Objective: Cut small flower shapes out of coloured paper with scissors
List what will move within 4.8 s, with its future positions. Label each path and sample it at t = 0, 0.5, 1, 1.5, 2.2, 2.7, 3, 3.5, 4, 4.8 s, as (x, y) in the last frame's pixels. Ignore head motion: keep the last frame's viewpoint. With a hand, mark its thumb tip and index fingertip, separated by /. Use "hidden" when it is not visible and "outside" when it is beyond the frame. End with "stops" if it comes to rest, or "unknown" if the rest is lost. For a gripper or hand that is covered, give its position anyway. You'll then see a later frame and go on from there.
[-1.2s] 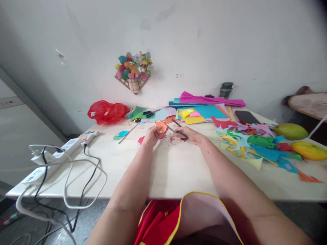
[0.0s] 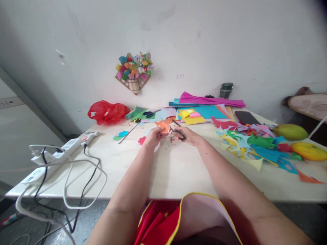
black-handled scissors: (176, 131) (175, 131) (175, 131) (174, 131) (180, 123) (178, 126) (178, 126) (178, 125) (181, 123) (179, 133)
orange paper flower: (165, 128) (165, 128) (165, 127) (165, 128) (169, 132) (172, 138) (171, 137) (169, 134) (168, 127) (164, 128)
left hand: (164, 128)/(164, 126) (164, 127)/(162, 126) (163, 127)/(163, 126) (163, 127)/(162, 126) (169, 133)/(168, 132) (171, 138)/(170, 138) (171, 137)/(170, 137) (171, 134)/(171, 133) (169, 129)/(168, 129) (167, 128)/(165, 128)
right hand: (170, 133)/(172, 134) (168, 132)/(172, 134) (166, 133)/(172, 133) (166, 134)/(171, 133) (171, 128)/(177, 125) (173, 132)/(175, 126) (173, 133)/(175, 126) (173, 132)/(175, 126) (173, 127)/(178, 125) (173, 138)/(177, 137)

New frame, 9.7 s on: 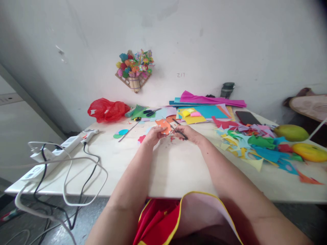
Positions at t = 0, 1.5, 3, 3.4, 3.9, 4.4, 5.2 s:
black-handled scissors: (177, 131) (178, 130) (177, 130) (178, 130) (182, 123) (178, 125) (179, 125)
orange paper flower: (166, 128) (169, 129) (169, 128) (168, 128) (169, 132) (173, 139) (171, 130)
left hand: (167, 128)/(166, 127) (170, 129)/(169, 128) (170, 126)/(167, 127) (169, 128)/(166, 128) (171, 132)/(167, 132) (173, 139)/(170, 138) (171, 132)/(169, 130)
right hand: (172, 135)/(173, 133) (172, 135)/(175, 133) (169, 135)/(174, 131) (169, 135)/(173, 132) (174, 128)/(179, 125) (173, 134)/(174, 126) (174, 131)/(175, 124)

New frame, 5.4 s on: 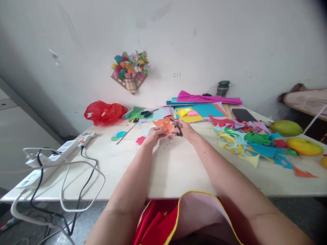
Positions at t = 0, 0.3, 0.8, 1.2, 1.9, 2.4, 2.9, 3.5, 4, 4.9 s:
orange paper flower: (168, 128) (164, 125) (159, 124) (161, 124) stops
left hand: (167, 130)/(165, 130) (165, 127)/(162, 126) (161, 125)/(159, 124) stops
right hand: (171, 131)/(173, 124) (170, 131)/(174, 129) (169, 132)/(173, 135) (168, 133)/(173, 136) (168, 133)/(173, 136) (168, 133)/(173, 135) (169, 134)/(172, 135) stops

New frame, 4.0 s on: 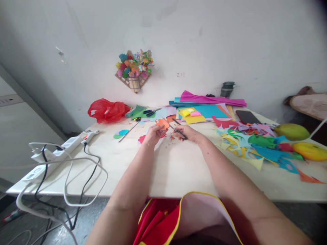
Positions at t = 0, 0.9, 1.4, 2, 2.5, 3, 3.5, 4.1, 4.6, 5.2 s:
orange paper flower: (163, 124) (164, 125) (165, 126) (164, 127) (163, 127) (166, 129) stops
left hand: (164, 126)/(161, 124) (164, 127)/(163, 123) (165, 127)/(165, 124) (163, 128)/(163, 125) (163, 128)/(164, 125) (165, 130)/(165, 127) stops

